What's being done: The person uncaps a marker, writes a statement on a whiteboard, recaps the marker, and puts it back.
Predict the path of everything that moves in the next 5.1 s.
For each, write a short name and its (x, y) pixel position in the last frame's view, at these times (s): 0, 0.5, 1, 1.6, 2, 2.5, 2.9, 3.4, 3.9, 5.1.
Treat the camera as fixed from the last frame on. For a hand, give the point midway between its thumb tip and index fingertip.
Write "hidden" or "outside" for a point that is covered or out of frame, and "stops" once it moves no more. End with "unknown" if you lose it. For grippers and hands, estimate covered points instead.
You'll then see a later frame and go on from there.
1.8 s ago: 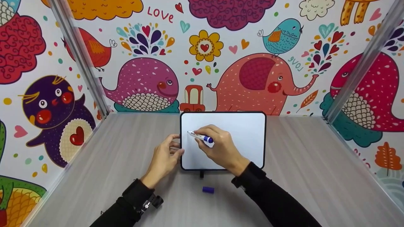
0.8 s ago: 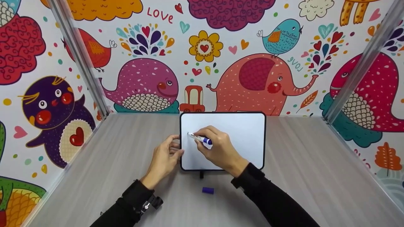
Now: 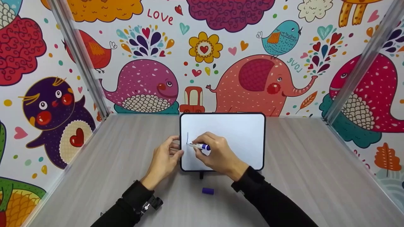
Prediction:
white marker with blue end: (199, 146) (199, 150) (200, 146) (200, 144) (203, 144) (206, 139) (206, 137) (205, 143) (203, 149) (206, 147)
right hand: (193, 150) (192, 155) (194, 150) (194, 148) (198, 148) (200, 143) (200, 140) (199, 146) (197, 153) (201, 151)

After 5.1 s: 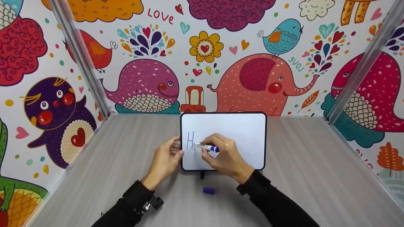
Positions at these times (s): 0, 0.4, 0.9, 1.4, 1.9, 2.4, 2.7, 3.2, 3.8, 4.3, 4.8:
white marker with blue end: (207, 147) (207, 147) (211, 146) (208, 144) (208, 149) (213, 147) (217, 140) (216, 138) (216, 138) (215, 145) (215, 150)
right hand: (202, 151) (202, 151) (207, 150) (203, 148) (202, 153) (208, 151) (212, 144) (210, 141) (211, 141) (210, 149) (209, 154)

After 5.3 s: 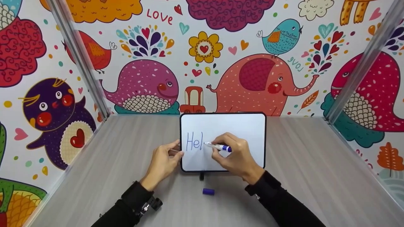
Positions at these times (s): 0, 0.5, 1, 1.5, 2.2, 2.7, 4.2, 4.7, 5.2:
white marker with blue end: (218, 146) (221, 139) (220, 139) (220, 142) (218, 151) (225, 144) (223, 147) (223, 147) (227, 144)
right hand: (213, 150) (214, 141) (214, 141) (214, 145) (212, 155) (219, 147) (217, 151) (217, 150) (220, 147)

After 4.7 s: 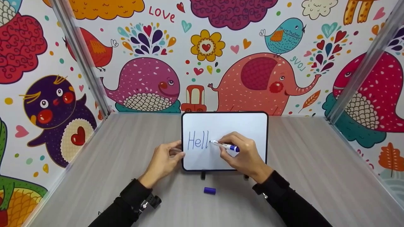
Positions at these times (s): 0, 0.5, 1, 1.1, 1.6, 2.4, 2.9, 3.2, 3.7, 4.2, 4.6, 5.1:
white marker with blue end: (225, 146) (228, 143) (229, 146) (229, 147) (225, 149) (229, 142) (234, 138) (238, 140) (240, 144) stops
right hand: (219, 149) (222, 146) (224, 150) (223, 151) (220, 152) (221, 145) (227, 141) (231, 142) (233, 147) stops

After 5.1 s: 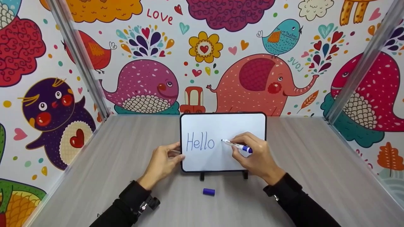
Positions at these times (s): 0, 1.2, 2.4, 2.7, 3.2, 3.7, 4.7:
white marker with blue end: (237, 145) (239, 148) (242, 149) (244, 145) (247, 141) (254, 142) (249, 148)
right hand: (231, 148) (233, 151) (236, 151) (238, 148) (241, 143) (247, 144) (241, 150)

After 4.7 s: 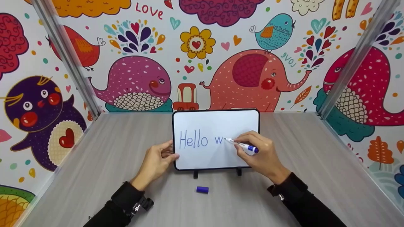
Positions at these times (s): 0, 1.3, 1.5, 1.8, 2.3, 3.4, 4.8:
white marker with blue end: (242, 145) (241, 146) (240, 146) (245, 142) (248, 143) (249, 142) (253, 140)
right hand: (234, 147) (234, 150) (233, 148) (237, 144) (241, 145) (242, 145) (247, 142)

